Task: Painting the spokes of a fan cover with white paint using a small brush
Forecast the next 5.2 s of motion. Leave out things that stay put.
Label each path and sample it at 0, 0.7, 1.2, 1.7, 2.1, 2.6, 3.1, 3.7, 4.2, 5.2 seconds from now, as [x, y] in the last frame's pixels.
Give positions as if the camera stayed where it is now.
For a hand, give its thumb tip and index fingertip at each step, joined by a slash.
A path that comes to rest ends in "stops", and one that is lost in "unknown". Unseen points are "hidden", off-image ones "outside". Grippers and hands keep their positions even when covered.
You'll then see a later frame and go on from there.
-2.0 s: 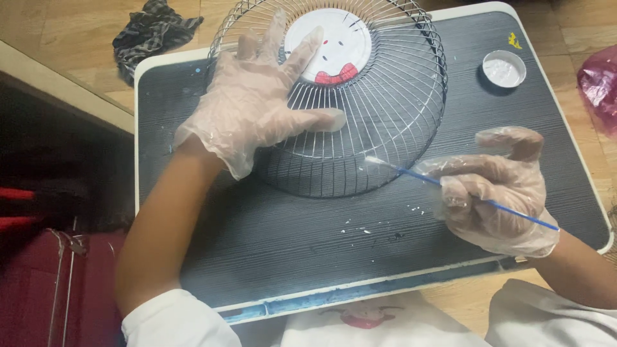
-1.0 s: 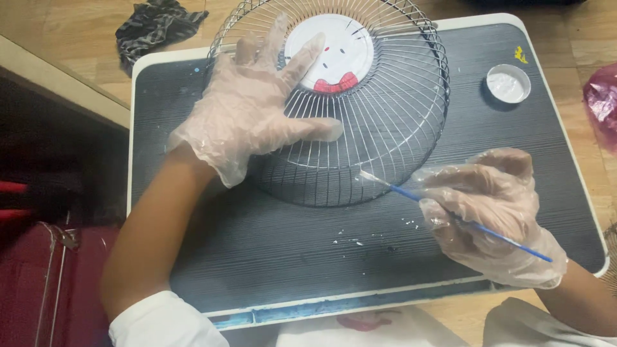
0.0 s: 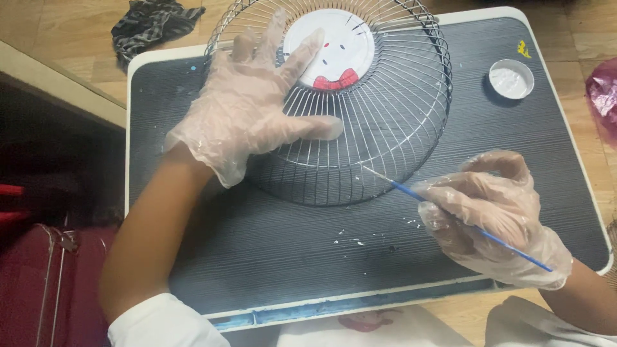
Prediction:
small blue paintbrush: [457, 219] [456, 221] [456, 224] [443, 235] [429, 252] [420, 256] [430, 255] [428, 251] [427, 261] [436, 240]
right hand: [431, 203]/[418, 192] [429, 204]/[420, 200] [428, 208]/[417, 200] [416, 211]/[404, 201] [419, 220]/[397, 226] [414, 233]/[392, 232] [420, 215]/[402, 224] [414, 218]/[404, 219] [410, 238]/[404, 230] [425, 228]/[400, 225]

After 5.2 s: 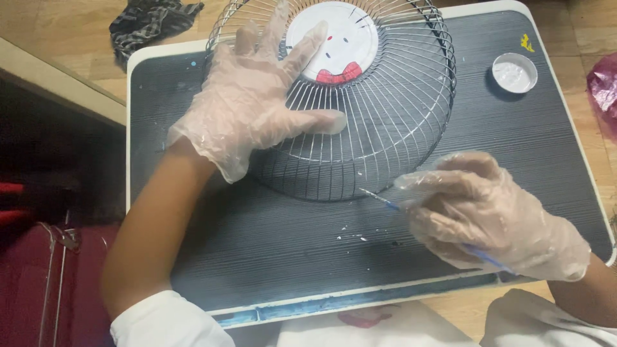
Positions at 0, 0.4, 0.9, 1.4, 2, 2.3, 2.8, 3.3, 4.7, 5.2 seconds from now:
small blue paintbrush: [439, 231] [471, 173] [532, 89] [542, 64] [589, 86] [546, 62] [595, 51] [610, 34] [592, 36] [591, 32]
wire fan cover with Hello Kitty hub: [332, 55] [331, 53] [335, 51] [337, 49] [356, 53] [364, 48] [360, 58] [364, 56] [349, 53] [349, 53]
left hand: [339, 121]/[321, 34] [340, 121]/[318, 31] [343, 121]/[322, 33] [349, 120]/[321, 34] [364, 122]/[331, 33] [370, 99]/[334, 29] [359, 104]/[330, 36] [358, 103]/[333, 38] [333, 87]/[319, 34] [333, 85]/[319, 31]
right hand: [427, 220]/[403, 216] [482, 189]/[473, 163] [520, 95]/[513, 93] [533, 63]/[533, 60] [547, 104]/[542, 91] [526, 67]/[521, 70] [593, 36]/[597, 29] [611, 10]/[596, 13] [580, 27]/[562, 44] [586, 18]/[562, 35]

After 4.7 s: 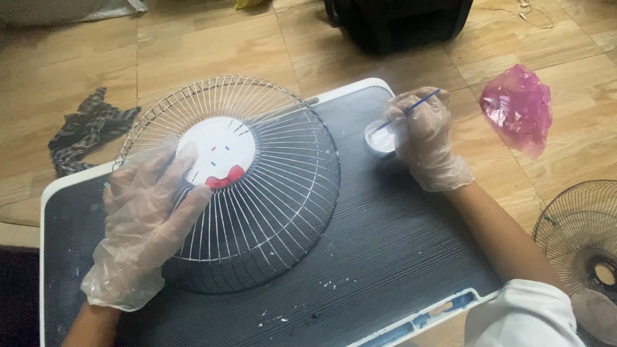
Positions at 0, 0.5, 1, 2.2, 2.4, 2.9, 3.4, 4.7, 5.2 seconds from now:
small blue paintbrush: [406, 111] [410, 104] [417, 101] [419, 99] [421, 97] [424, 98] [390, 132] [374, 281] [360, 270]
wire fan cover with Hello Kitty hub: [220, 160] [217, 162] [217, 164] [218, 160] [219, 161] [216, 161] [216, 159] [203, 167] [205, 169]
left hand: [207, 193]/[192, 149] [203, 194]/[188, 149] [205, 192]/[190, 146] [204, 193]/[186, 147] [204, 194]/[187, 148] [203, 194]/[187, 148] [201, 194]/[187, 146] [199, 183]/[146, 145] [199, 186]/[153, 149]
right hand: [395, 106]/[390, 118] [401, 97]/[395, 107] [408, 89]/[411, 117] [412, 87]/[411, 109] [413, 84]/[407, 108] [422, 91]/[409, 99] [376, 135]/[368, 143] [336, 265]/[326, 264] [333, 247]/[324, 250]

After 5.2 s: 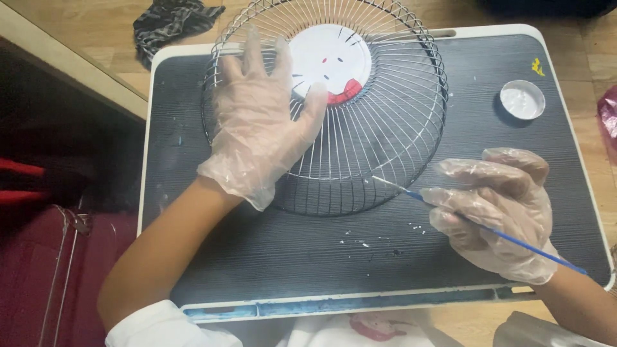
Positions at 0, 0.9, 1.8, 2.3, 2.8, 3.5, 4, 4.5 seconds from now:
small blue paintbrush: [478, 225] [468, 228] [473, 235] [468, 236] [456, 245] [453, 253] [461, 244] [465, 247]
right hand: [445, 193]/[441, 193] [494, 173]/[473, 165] [437, 210]/[431, 198] [436, 208]/[422, 202] [439, 220]/[427, 221] [422, 220]/[419, 229] [476, 197]/[476, 201] [426, 212]/[422, 219]

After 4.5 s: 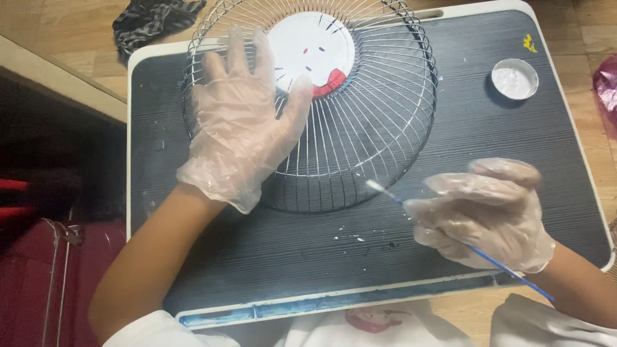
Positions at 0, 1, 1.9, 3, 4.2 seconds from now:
small blue paintbrush: [460, 240] [469, 242] [450, 233] [449, 234] [460, 224]
right hand: [420, 205]/[415, 214] [411, 216]/[424, 219] [416, 215]/[406, 205] [423, 228]/[412, 214] [441, 200]/[428, 202]

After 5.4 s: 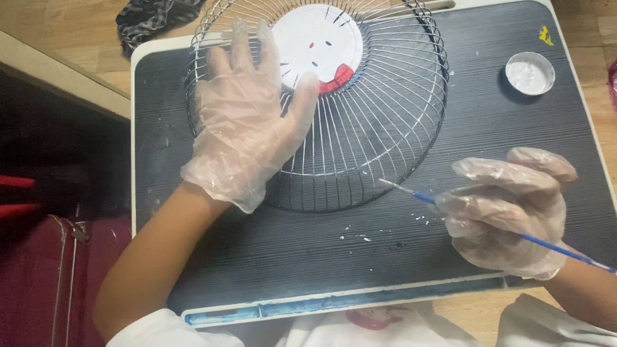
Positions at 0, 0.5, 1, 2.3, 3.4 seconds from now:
small blue paintbrush: [499, 227] [493, 239] [476, 223] [475, 220] [498, 259]
wire fan cover with Hello Kitty hub: [317, 60] [317, 60] [318, 58] [315, 62] [339, 84]
left hand: [314, 80]/[260, 25] [314, 79]/[259, 23] [315, 81]/[260, 23] [311, 84]/[257, 27] [308, 91]/[275, 58]
right hand: [445, 199]/[448, 199] [445, 211]/[444, 213] [441, 196]/[443, 196] [437, 202]/[435, 203] [507, 222]/[519, 206]

